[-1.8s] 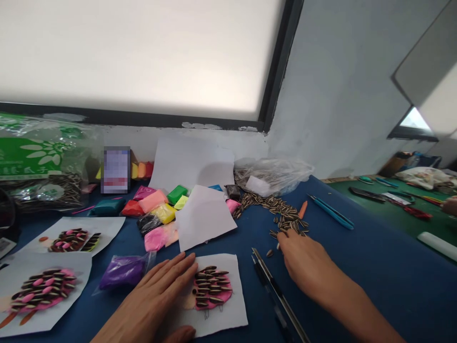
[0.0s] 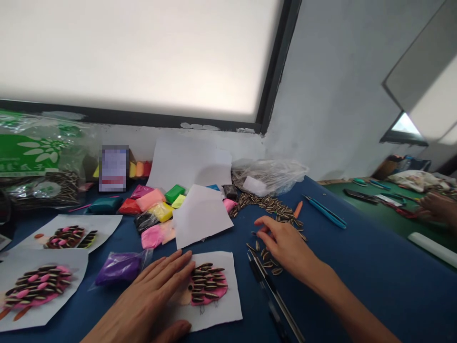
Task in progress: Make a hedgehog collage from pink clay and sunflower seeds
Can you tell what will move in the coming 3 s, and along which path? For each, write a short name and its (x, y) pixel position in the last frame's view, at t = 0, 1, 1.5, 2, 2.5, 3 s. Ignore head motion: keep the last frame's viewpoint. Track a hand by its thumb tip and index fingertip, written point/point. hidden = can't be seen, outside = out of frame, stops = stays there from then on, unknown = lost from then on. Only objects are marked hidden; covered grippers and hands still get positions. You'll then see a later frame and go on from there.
striped sunflower seed: hidden (241, 258) (223, 287) (220, 289) (220, 289) hidden
right hand: (262, 231)/(253, 227) (248, 257)/(244, 265) (233, 289)/(233, 302) (234, 291)/(229, 297) (234, 294)/(226, 301) (234, 285)/(235, 294)

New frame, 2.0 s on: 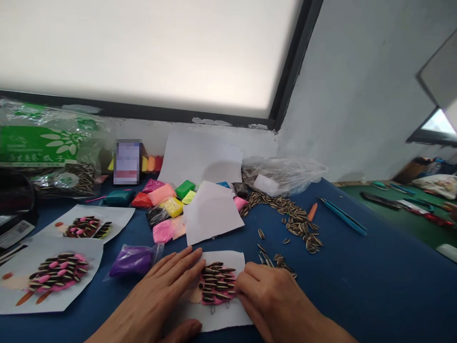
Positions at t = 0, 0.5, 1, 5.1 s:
left hand: (191, 312)/(209, 261) (193, 316)/(211, 261) (194, 317)/(211, 260) (209, 294)/(214, 254)

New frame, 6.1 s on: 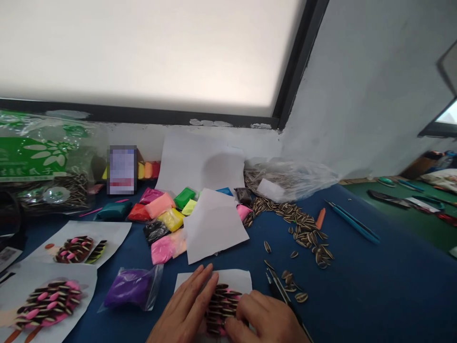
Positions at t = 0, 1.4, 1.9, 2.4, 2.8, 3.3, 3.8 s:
striped sunflower seed: (268, 247) (268, 247) (270, 251) (252, 308) (239, 313) (235, 311) hidden
right hand: (238, 314)/(239, 334) (280, 248)/(270, 250) (277, 248)/(268, 254) (262, 301)/(253, 309) (255, 311)/(250, 326) (251, 308)/(245, 324) (250, 307)/(246, 326)

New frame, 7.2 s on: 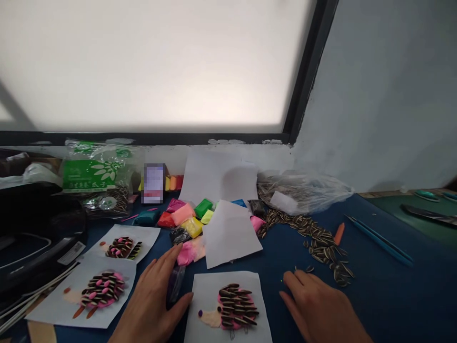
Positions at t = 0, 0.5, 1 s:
bag of purple clay: (174, 283) (166, 292) (173, 283)
left hand: (179, 284)/(181, 244) (160, 301)/(178, 260) (190, 278)/(190, 271)
right hand: (290, 290)/(285, 296) (286, 289)/(285, 301) (275, 292)/(282, 313)

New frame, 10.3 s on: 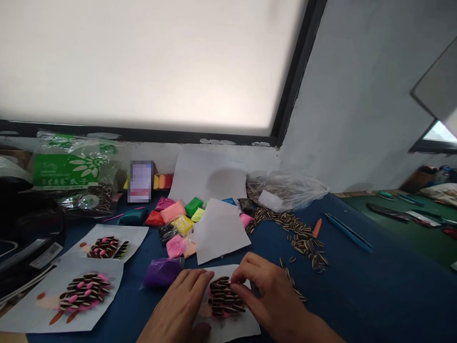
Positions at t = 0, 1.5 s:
right hand: (236, 283)/(232, 288) (226, 279)/(222, 288)

